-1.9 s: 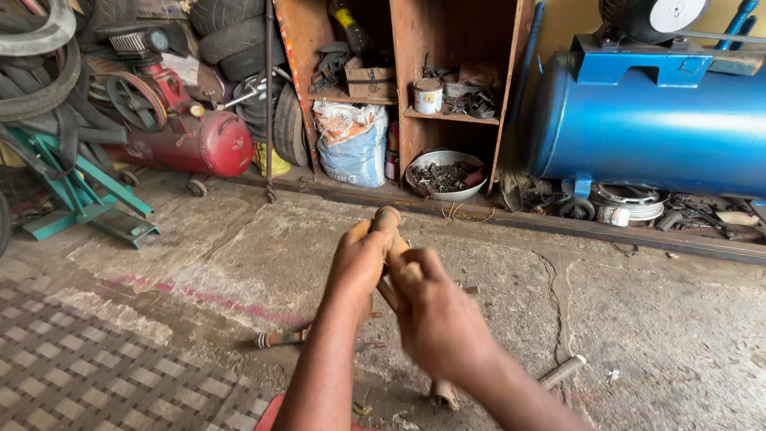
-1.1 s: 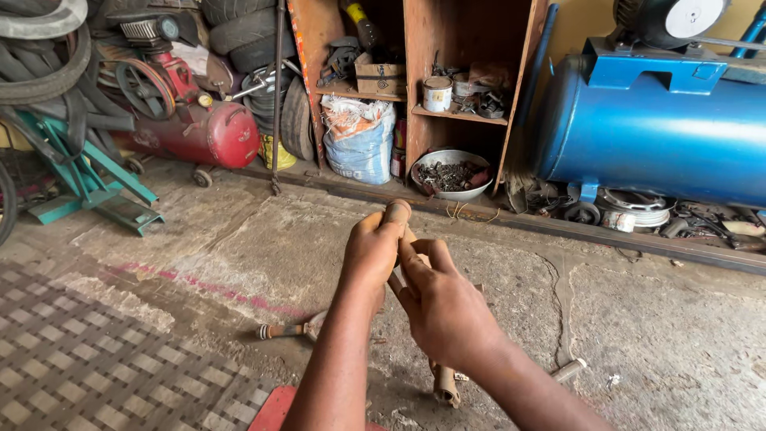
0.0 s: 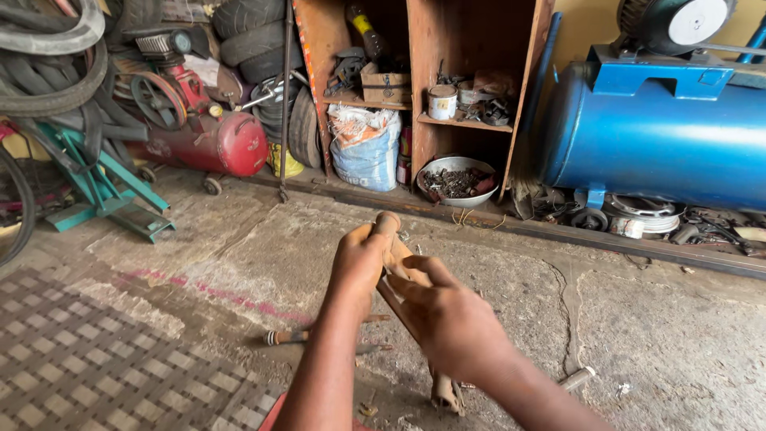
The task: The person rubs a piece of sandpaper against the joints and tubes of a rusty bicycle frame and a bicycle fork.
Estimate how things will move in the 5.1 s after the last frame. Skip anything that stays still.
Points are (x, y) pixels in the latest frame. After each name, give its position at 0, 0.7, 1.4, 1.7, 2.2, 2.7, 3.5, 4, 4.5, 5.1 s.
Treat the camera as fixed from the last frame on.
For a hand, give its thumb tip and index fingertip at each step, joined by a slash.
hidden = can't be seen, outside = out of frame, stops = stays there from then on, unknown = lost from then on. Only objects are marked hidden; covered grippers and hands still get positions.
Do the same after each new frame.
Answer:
rusty bicycle frame: (403, 281) (404, 288) (411, 296) (408, 297) (409, 298) (410, 301) (408, 293) (412, 299) (459, 308) (501, 301)
left hand: (394, 215)/(397, 241) (398, 216)/(398, 238) (400, 210)/(404, 231) (400, 209)/(406, 231) (404, 211)/(409, 236) (401, 214)/(405, 236) (378, 222)/(379, 222) (379, 235)/(367, 220) (432, 235)/(410, 227) (473, 174)/(462, 172)
right hand: (409, 295)/(399, 266) (397, 284)/(400, 248) (411, 294)/(412, 253) (411, 291)/(410, 244) (409, 294)/(410, 245) (405, 294)/(405, 254) (397, 329)/(422, 283) (424, 329)/(436, 293) (552, 304)/(549, 263) (489, 313)/(508, 295)

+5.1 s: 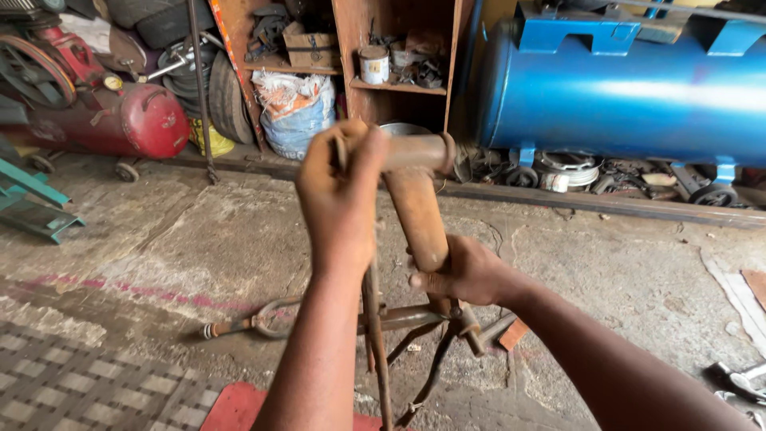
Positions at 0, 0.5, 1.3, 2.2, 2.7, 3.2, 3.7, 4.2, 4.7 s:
rusty bicycle frame: (419, 269) (507, 166) (484, 152) (287, 139) (271, 116) (344, 157) (359, 143) (393, 120) (419, 120)
left hand: (372, 137)/(364, 136) (402, 183)/(382, 178) (433, 175)/(447, 193) (286, 126)/(231, 162) (246, 150)/(242, 183) (303, 161)/(311, 165) (240, 15)/(235, 20) (347, 155)/(355, 144) (352, 39)/(353, 68)
right hand: (411, 282)/(433, 261) (540, 129)/(542, 137) (604, 146)/(589, 157) (392, 193)/(375, 224) (286, 231)/(297, 191) (386, 147)/(364, 161) (381, 145)/(367, 159) (463, 94)/(436, 125) (527, 77)/(474, 99)

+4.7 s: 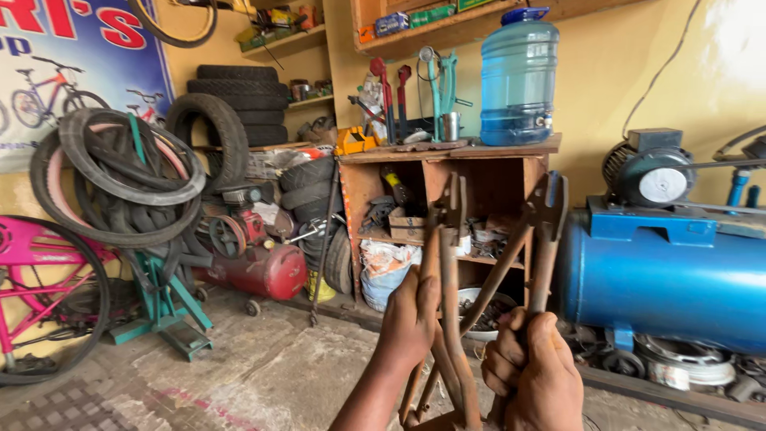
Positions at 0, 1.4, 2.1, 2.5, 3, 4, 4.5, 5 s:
rusty bicycle frame: (476, 329) (468, 319) (459, 260) (409, 227) (394, 223) (377, 215) (387, 219) (401, 231)
left hand: (435, 276)/(435, 287) (434, 375)/(423, 343) (415, 357)/(393, 354) (388, 330)/(383, 347) (381, 328)/(385, 343) (406, 342)/(408, 331) (420, 348)/(429, 328) (421, 350)/(431, 334)
right hand: (554, 312)/(516, 320) (439, 365)/(428, 344) (443, 288)/(452, 250) outside/(380, 411) (395, 397)/(392, 346) (372, 250)/(416, 174) (346, 271)/(370, 183) (382, 242)/(371, 181)

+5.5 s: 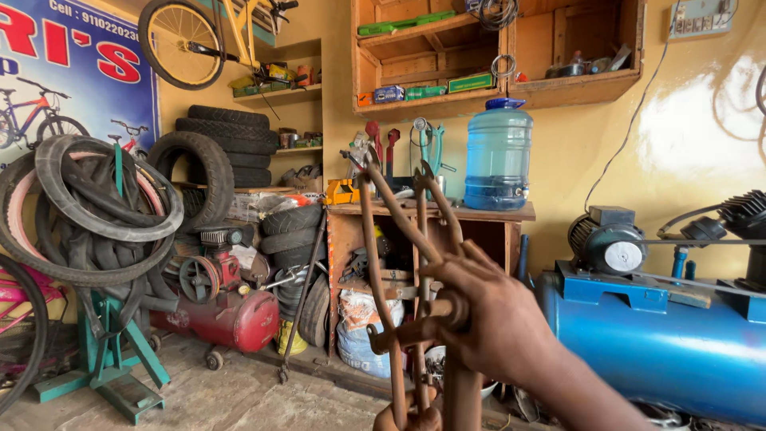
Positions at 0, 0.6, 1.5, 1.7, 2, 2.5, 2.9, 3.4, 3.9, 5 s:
rusty bicycle frame: (425, 323) (428, 341) (290, 323) (257, 336) (224, 394) outside (180, 430) (236, 317) (313, 283) (275, 425)
rusty bicycle fork: hidden outside outside outside outside outside (294, 428) (328, 328) (346, 325) (365, 320)
left hand: (433, 409)/(439, 394) outside outside (267, 430)/outside outside outside outside (260, 408)/outside (340, 402)/(322, 398) outside
right hand: (435, 330)/(430, 267) (478, 345)/(469, 331) (302, 399)/(307, 392) outside/(282, 428) outside outside outside (358, 358)/(339, 359) (370, 369)/(368, 341) (376, 358)/(374, 351)

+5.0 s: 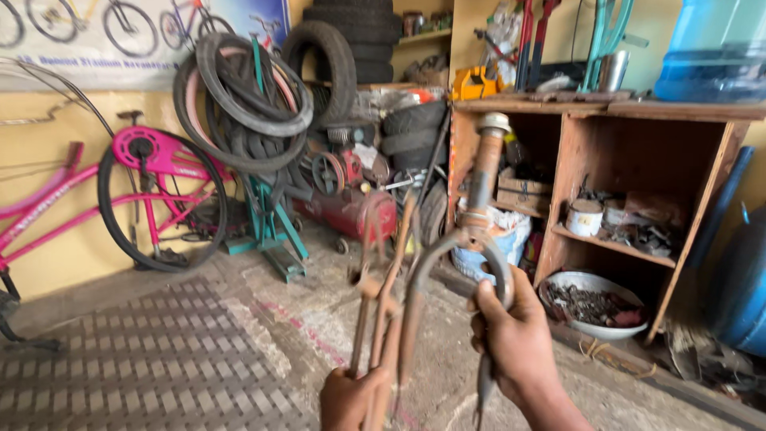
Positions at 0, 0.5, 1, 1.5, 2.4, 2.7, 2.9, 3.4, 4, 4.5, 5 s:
rusty bicycle frame: (377, 317) hidden hidden hidden outside stops
rusty bicycle fork: (469, 236) (461, 244) (469, 243) (459, 241) (451, 267) (509, 308) (565, 337) (646, 400) (567, 361) (425, 304) (416, 324)
reddish-brown piece of sandpaper: hidden hidden hidden hidden hidden hidden outside outside outside (508, 287) (387, 352)
right hand: (480, 283)/(479, 274) (472, 287)/(471, 278) (476, 285)/(477, 278) (485, 281)/(478, 273) (479, 266)/(462, 276) (559, 293)/(540, 294) (634, 397)/(626, 399) outside outside (490, 280)/(477, 284) (449, 310)/(455, 293)

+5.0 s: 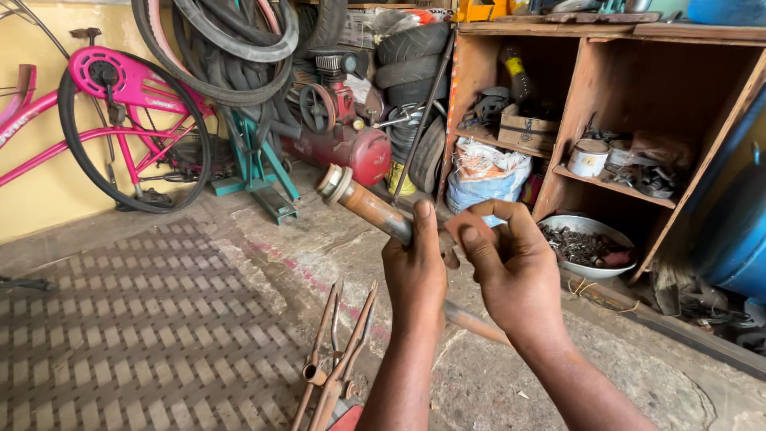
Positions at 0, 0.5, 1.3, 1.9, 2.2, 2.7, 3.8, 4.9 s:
rusty bicycle fork: (431, 245) (455, 245) (470, 250) (443, 241) (449, 237) (455, 241) (448, 247) (445, 250)
reddish-brown piece of sandpaper: (467, 229) (542, 211) (599, 222) (555, 205) (554, 201) (590, 196) hidden hidden
left hand: (421, 204)/(439, 237) (465, 214)/(478, 240) (486, 221)/(489, 255) (431, 199)/(458, 232) (440, 200)/(466, 231) (463, 208)/(480, 232) (452, 214)/(472, 241) (449, 212)/(472, 239)
right hand: (462, 233)/(469, 216) (477, 226)/(485, 216) (491, 225)/(493, 226) (481, 233)/(486, 237) (479, 224)/(488, 232) (485, 209)/(497, 230) (476, 227)/(486, 241) (472, 231)/(482, 244)

